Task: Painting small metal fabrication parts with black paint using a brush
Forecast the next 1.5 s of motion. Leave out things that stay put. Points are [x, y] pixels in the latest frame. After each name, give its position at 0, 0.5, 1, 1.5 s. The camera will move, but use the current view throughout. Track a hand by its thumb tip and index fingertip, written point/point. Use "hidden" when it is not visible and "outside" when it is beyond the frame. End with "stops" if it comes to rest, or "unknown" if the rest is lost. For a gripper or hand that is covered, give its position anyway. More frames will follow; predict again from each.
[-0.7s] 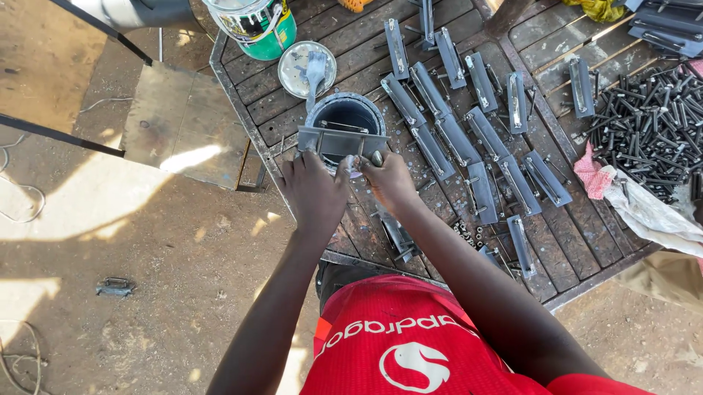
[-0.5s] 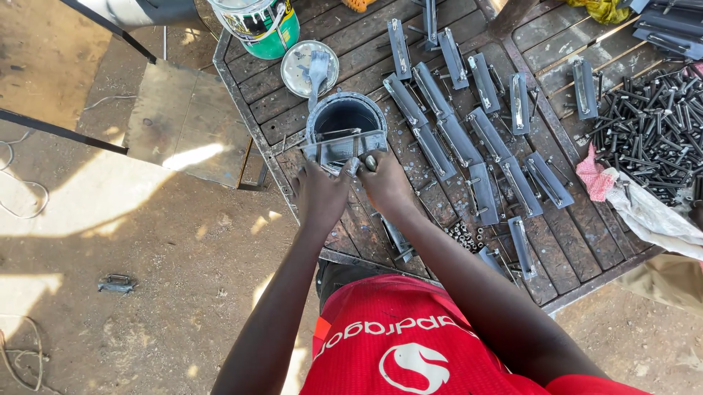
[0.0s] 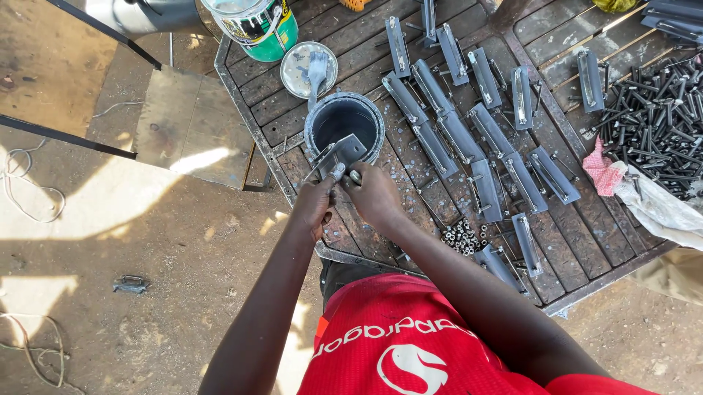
grey metal bracket with bolts: [337, 156] [338, 161] [305, 143] [302, 122]
paint-covered grey brush: [355, 177] [351, 189] [415, 156] [378, 158]
left hand: [340, 173]/[334, 191] [343, 179]/[328, 182] [322, 172]/[273, 158] [331, 157]/[269, 130]
right hand: [343, 179]/[343, 175] [342, 191]/[340, 186] [454, 132]/[427, 149] [421, 153]/[409, 156]

